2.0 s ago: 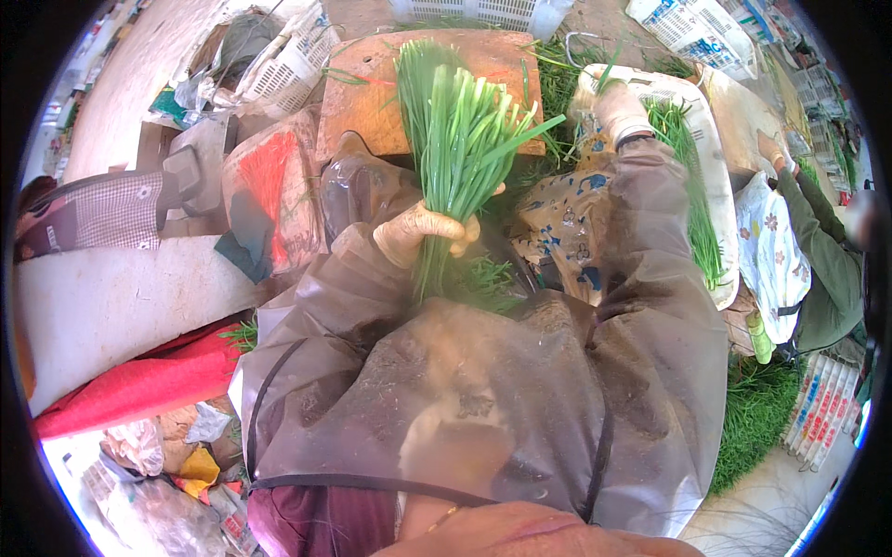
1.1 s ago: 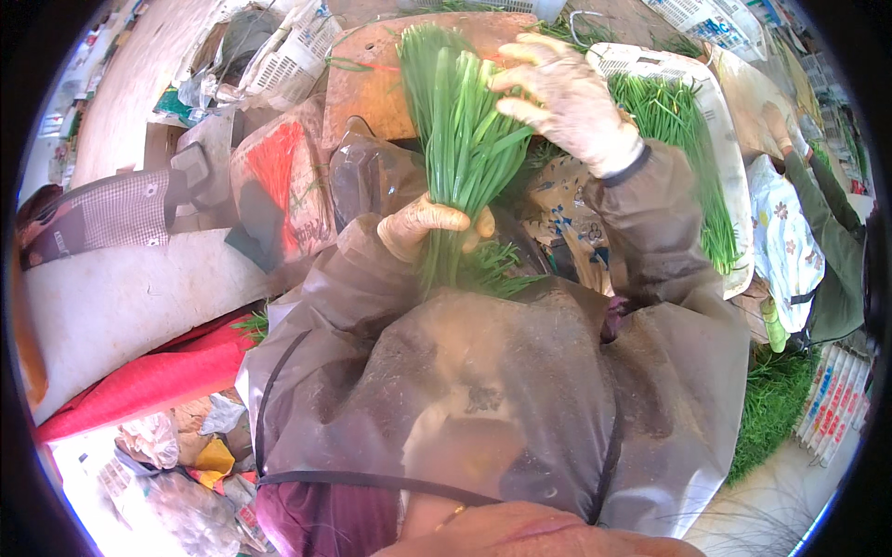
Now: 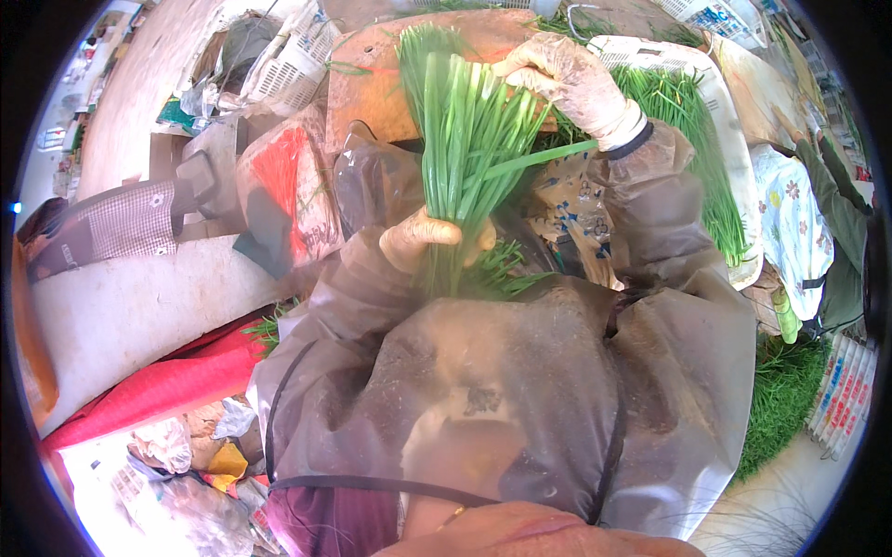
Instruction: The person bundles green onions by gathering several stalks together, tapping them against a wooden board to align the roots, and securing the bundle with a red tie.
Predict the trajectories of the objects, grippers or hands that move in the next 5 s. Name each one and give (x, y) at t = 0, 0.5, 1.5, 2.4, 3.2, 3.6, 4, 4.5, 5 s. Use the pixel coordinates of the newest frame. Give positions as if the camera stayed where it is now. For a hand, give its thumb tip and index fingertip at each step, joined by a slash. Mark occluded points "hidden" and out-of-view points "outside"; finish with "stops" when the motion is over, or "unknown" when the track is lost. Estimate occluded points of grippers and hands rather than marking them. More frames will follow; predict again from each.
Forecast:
bunch of green onions: (463, 170) (466, 171) (447, 167) (443, 175) (426, 179) (450, 170) (452, 172) (483, 171) (486, 178)
left hand: (455, 237)/(487, 232) (459, 237)/(495, 223) (455, 245)/(474, 225) (441, 249)/(472, 228) (417, 246)/(465, 216) (459, 248)/(489, 206) (463, 259)/(484, 236) (488, 254)/(501, 229) (479, 268)/(499, 240)
right hand: (507, 79)/(501, 69) (499, 91)/(487, 76) (553, 59)/(541, 51) (524, 91)/(509, 92) (547, 76)/(543, 73) (499, 68)/(484, 58) (592, 24)/(595, 25) (477, 59)/(452, 59) (509, 51)/(502, 55)

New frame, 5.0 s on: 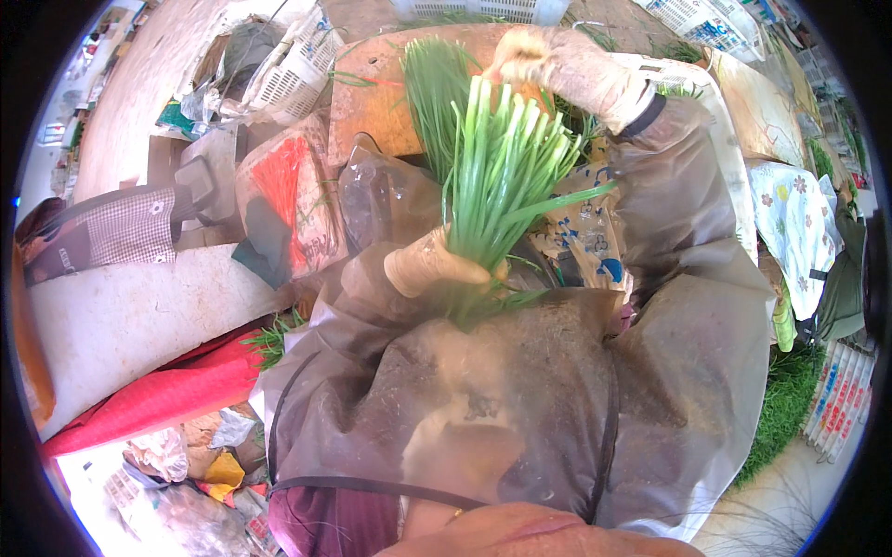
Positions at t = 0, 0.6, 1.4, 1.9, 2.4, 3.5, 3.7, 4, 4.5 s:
bunch of green onions: (493, 192) (491, 193) (601, 102) (515, 178) (437, 108) (462, 170) (473, 190) (473, 190) (380, 134)
left hand: (486, 282)/(505, 254) (495, 266)/(511, 236) (451, 150)/(425, 107) (493, 100)/(521, 72) (335, 45)/(339, 33) (383, 87)/(392, 86) (397, 95)/(410, 94) (419, 113)/(434, 104) (265, 115)/(248, 96)
right hand: (518, 64)/(510, 69) (528, 104)/(500, 81) (615, 38)/(616, 26) (471, 87)/(445, 67) (600, 43)/(580, 29) (452, 124)/(458, 112) (425, 144)/(429, 125) (444, 100)/(442, 96) (600, 85)/(602, 81)

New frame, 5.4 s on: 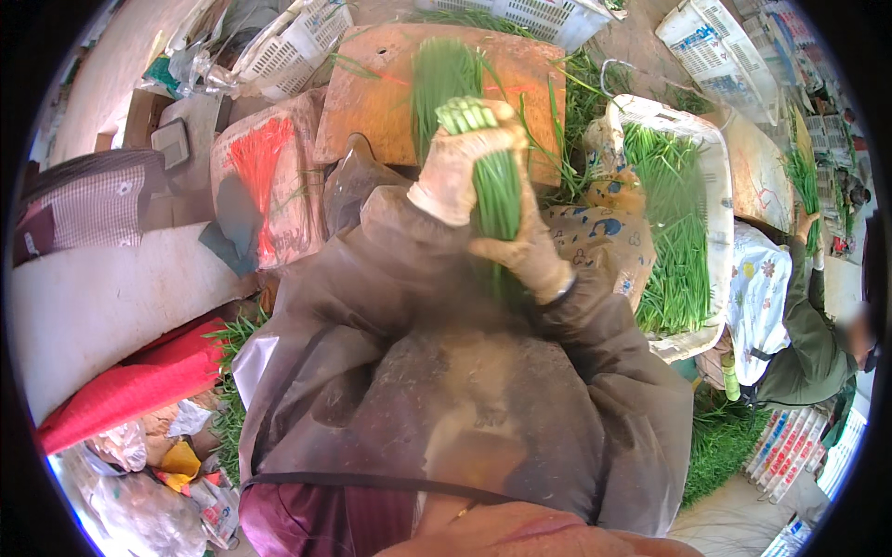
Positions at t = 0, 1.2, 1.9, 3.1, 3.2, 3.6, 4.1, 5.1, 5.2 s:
bunch of green onions: (495, 188) (465, 118) hidden hidden hidden hidden hidden hidden hidden
bunch of green onions: hidden hidden hidden hidden hidden (654, 181) (696, 222) (619, 244) (609, 236)
left hand: (516, 141)/(511, 121) (455, 110)/(426, 75) (414, 114)/(396, 76) (407, 117)/(388, 77) (408, 116)/(391, 76) (410, 116)/(391, 75) (408, 108)/(388, 73) (633, 178)/(639, 180) (623, 173)/(629, 176)
right hand: (469, 247)/(508, 159) (475, 118)/(493, 93) (658, 196)/(689, 192) (653, 156)/(678, 143) (625, 158)/(659, 133) (613, 161)/(642, 131) (722, 203)/(760, 214) (663, 123)/(688, 85) (676, 125)/(697, 94)

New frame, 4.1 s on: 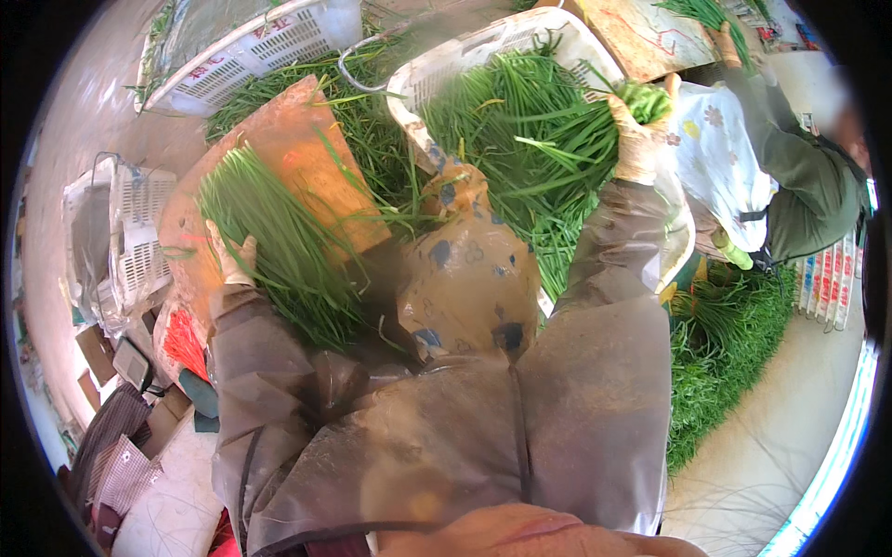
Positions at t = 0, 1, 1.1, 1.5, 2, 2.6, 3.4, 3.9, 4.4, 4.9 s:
bunch of green onions: (585, 143) (437, 323) (435, 302) (338, 284) (315, 345) (353, 274) (378, 269) (311, 384) (294, 398) (286, 428)
left hand: (245, 233)/(208, 219) (394, 244)/(418, 222) (381, 243)/(406, 222) (269, 257)/(292, 238) (241, 325)/(264, 280) (295, 230)/(325, 207) (358, 239)/(381, 224) (340, 443)/(348, 401) (328, 448)/(319, 403) (296, 437)/(250, 446)
right hand: (606, 100)/(667, 79) (305, 212)/(306, 85) (315, 202)/(329, 79) (376, 410)/(347, 414) (184, 317)/(174, 295) (352, 316)/(351, 214) (387, 278)/(371, 225) (311, 168)/(302, 145) (331, 209)/(349, 193) (326, 200)/(338, 187)

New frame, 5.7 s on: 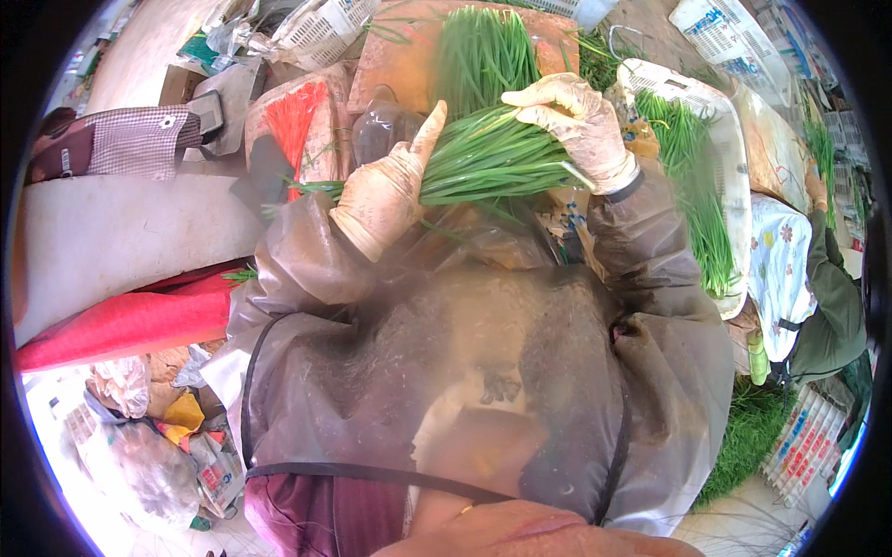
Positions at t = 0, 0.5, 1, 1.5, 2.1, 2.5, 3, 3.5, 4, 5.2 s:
bunch of green onions: (467, 162) (442, 151) (423, 137) (432, 138) (426, 143) (354, 129) (396, 127) (414, 143) (402, 153) (479, 76)
left hand: (429, 187)/(438, 108) (404, 179)/(407, 109) (381, 175)/(377, 110) (397, 172)/(404, 118) (388, 188)/(384, 121) (355, 188)/(373, 170) (393, 201)/(409, 169) (404, 209)/(417, 174) (385, 224)/(409, 194) (487, 129)/(460, 75)
right hand: (525, 113)/(514, 101) (595, 92)/(610, 88) (612, 93)/(619, 70) (559, 116)/(558, 109) (564, 95)/(573, 96) (608, 109)/(605, 93) (533, 56)/(523, 51) (514, 75)/(511, 82) (552, 66)/(548, 60) (452, 97)/(473, 48)

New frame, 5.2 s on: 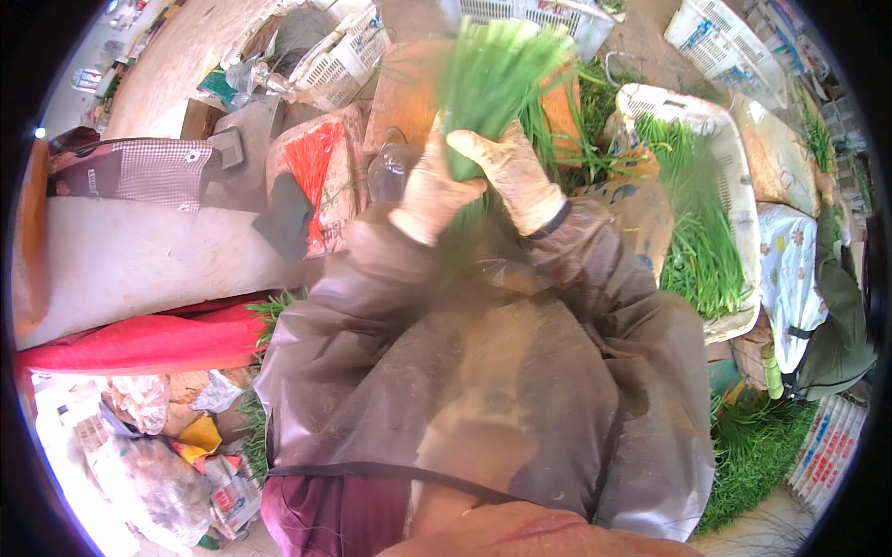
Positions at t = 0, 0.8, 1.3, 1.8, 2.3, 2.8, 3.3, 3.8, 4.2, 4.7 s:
bunch of green onions: (481, 118) (544, 194) (555, 199) (559, 224) (502, 165) (473, 134) (489, 155) (484, 119) (498, 120) (494, 120)
left hand: (492, 168)/(464, 118) (496, 133)/(553, 113) (495, 116)/(564, 116) (536, 160)/(557, 150) (416, 71)/(432, 47) (408, 89)/(413, 38) (463, 97)/(471, 91) (477, 74)/(454, 79) (502, 89)/(449, 80) (495, 85)/(445, 83)
right hand: (456, 140)/(474, 92) (553, 208)/(523, 201) (579, 64)/(571, 50) (527, 148)/(506, 126) (652, 76)/(641, 58) (543, 78)/(544, 40) (473, 172)/(492, 128) (476, 97)/(520, 77) (509, 89)/(530, 81) (496, 101)/(512, 85)

